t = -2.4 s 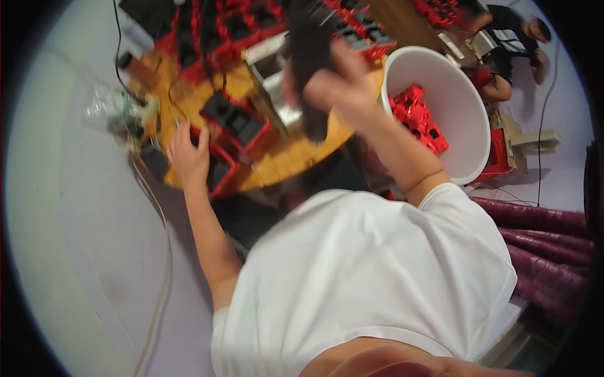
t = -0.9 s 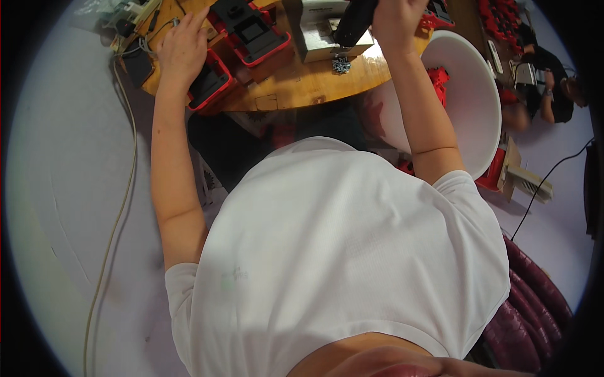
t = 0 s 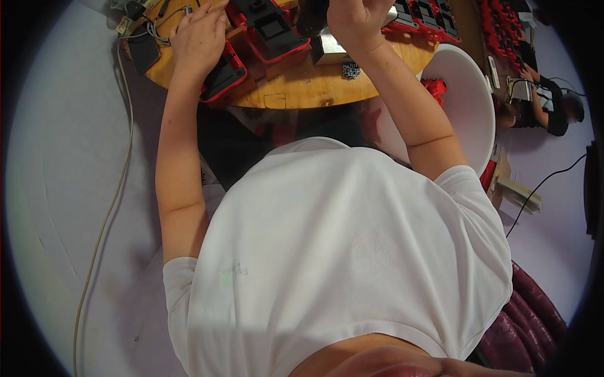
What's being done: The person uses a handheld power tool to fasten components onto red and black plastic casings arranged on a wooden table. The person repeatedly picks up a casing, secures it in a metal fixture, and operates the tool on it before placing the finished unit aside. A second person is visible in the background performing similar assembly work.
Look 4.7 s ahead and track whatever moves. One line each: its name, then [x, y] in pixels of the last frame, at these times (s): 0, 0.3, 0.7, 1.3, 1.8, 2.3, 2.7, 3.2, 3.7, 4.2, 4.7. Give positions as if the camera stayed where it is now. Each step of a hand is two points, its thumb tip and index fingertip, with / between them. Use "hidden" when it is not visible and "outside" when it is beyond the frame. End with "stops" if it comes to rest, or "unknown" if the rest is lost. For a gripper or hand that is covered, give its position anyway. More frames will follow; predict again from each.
black electric screwdriver: [313, 14] [375, 18] [384, 30] [383, 30] [287, 23] [259, 31] [365, 21] [379, 30] [238, 41] [202, 62] [374, 19]
left hand: [218, 17]/outside [217, 14]/outside [215, 16]/outside [215, 17]/outside [212, 23]/[197, 11] [216, 21]/[200, 11] [211, 21]/[196, 11] [213, 20]/[197, 11] stops
right hand: outside outside [414, 7]/outside outside outside outside outside outside outside [182, 32]/outside outside

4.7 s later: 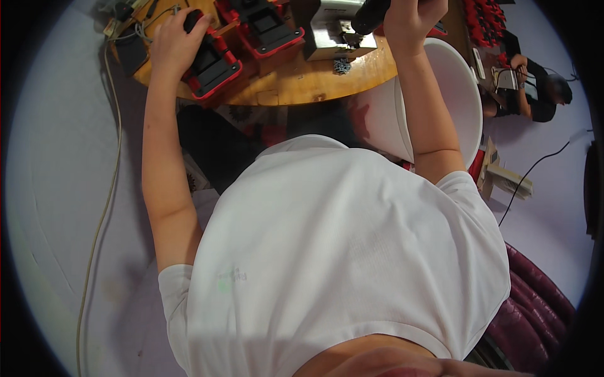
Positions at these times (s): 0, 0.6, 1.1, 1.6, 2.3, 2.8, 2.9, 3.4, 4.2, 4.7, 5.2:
black electric screwdriver: [372, 13] [366, 22] [184, 62] [164, 75] [389, 23] outside outside outside [382, 23] [354, 6] [369, 19]
left hand: [208, 18]/[190, 10] [205, 19]/[187, 11] [209, 13]/outside [211, 14]/[194, 4] [209, 18]/outside [211, 19]/outside [212, 19]/[215, 1] [214, 20]/[217, 2] [208, 16]/outside [210, 16]/[206, 2] [207, 17]/[205, 4]
right hand: outside outside outside [136, 35]/outside [429, 5]/outside unknown

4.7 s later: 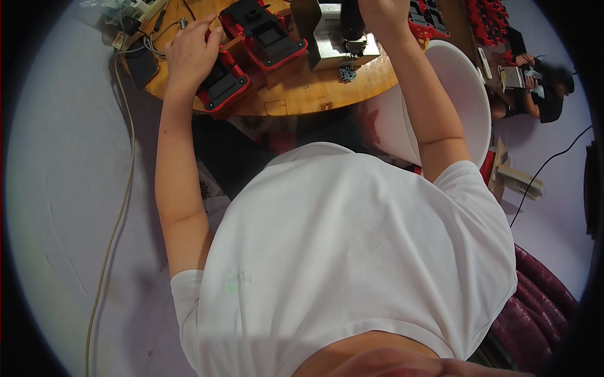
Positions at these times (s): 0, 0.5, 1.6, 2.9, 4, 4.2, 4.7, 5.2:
black electric screwdriver: [352, 16] [368, 27] [220, 1] [363, 26] [385, 31] [384, 30] outside [189, 12]
left hand: [217, 28]/[212, 14] [214, 30]/[211, 16] [220, 29]/[210, 14] [211, 42]/[182, 25] [333, 78]/[335, 53] [334, 78]/[336, 53] [206, 51]/[181, 39] [214, 48]/[182, 37]
right hand: outside outside outside outside [414, 10]/outside [412, 10]/outside outside outside

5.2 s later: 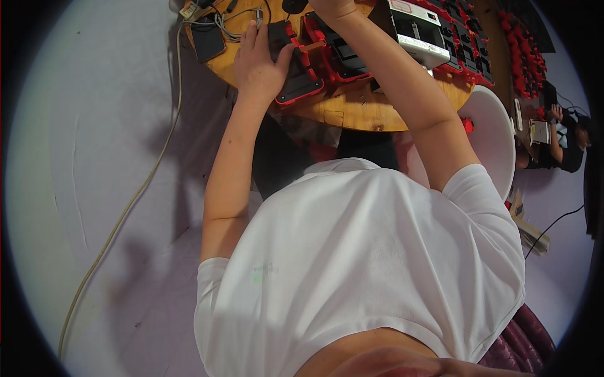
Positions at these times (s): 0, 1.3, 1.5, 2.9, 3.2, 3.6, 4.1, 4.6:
black electric screwdriver: [294, 5] [446, 77] [437, 72] [236, 11] [235, 13] [234, 20] [370, 6] [445, 56]
red and black plastic casing: [342, 54] [342, 54] [342, 54] [342, 54] [342, 54] [342, 54] [342, 54] [341, 35]
left hand: [291, 46]/[261, 25] [283, 41]/[258, 23] [283, 44]/[253, 23] [295, 52]/[254, 30] [298, 50]/[255, 30] [297, 53]/[256, 30] [331, 25]/outside [334, 4]/outside
right hand: outside [472, 62]/[480, 46] [467, 26]/[457, 21] outside outside outside outside [488, 4]/outside

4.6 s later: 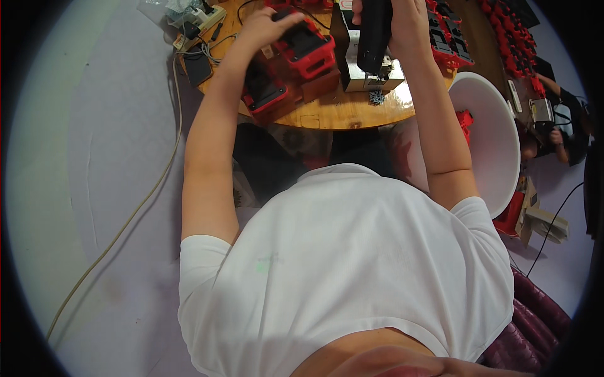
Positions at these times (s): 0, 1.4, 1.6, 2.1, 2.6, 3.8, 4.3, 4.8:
black electric screwdriver: [375, 30] [295, 25] [292, 26] [295, 37] [313, 32] [433, 26] [414, 28] [404, 37]
red and black plastic casing: [304, 43] [479, 168] hidden hidden hidden hidden hidden hidden
red and black plastic casing: hidden [475, 52] [475, 52] [465, 49] [515, 53] [303, 35] [309, 39] [301, 51]
red and black plastic casing: hidden [443, 33] [443, 33] [434, 28] [483, 21] [253, 53] [261, 53] [254, 66]
left hand: [296, 18]/[271, 15] [488, 111]/[481, 91] [460, 72]/[458, 52] [447, 68]/[452, 52] [484, 65]/[498, 48] [310, 77]/[307, 52] [315, 83]/[315, 52] [306, 89]/[303, 56]
right hand: outside [290, 67]/[289, 51] [294, 75]/[290, 59] [300, 80]/[296, 64] [307, 65]/[306, 53] [470, 16]/outside [441, 12]/[412, 6] [432, 21]/[397, 3]

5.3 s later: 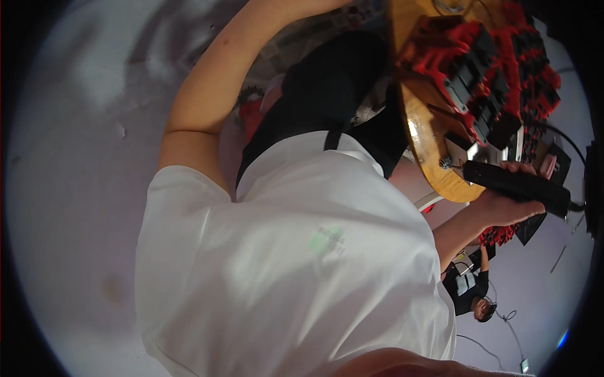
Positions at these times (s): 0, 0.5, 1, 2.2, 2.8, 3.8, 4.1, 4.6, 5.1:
black electric screwdriver: [515, 188] [520, 159] [520, 206] [516, 223] [515, 229] [507, 210] [506, 211] [502, 197] [502, 197]
left hand: outside [258, 17]/[258, 4] [457, 24]/[470, 12] [487, 107]/[499, 80] [472, 54]/[478, 28] [477, 80]/[483, 47] [477, 84]/[482, 47] [468, 79]/[486, 48] [466, 76]/[484, 43]
right hand: [542, 218]/[541, 168] [558, 184]/[543, 140] [536, 235]/[540, 197] [523, 223]/[527, 209] [527, 234]/[529, 224] [519, 221]/[523, 217] [518, 220]/[522, 217] [518, 200]/[525, 201] [520, 201]/[525, 206]

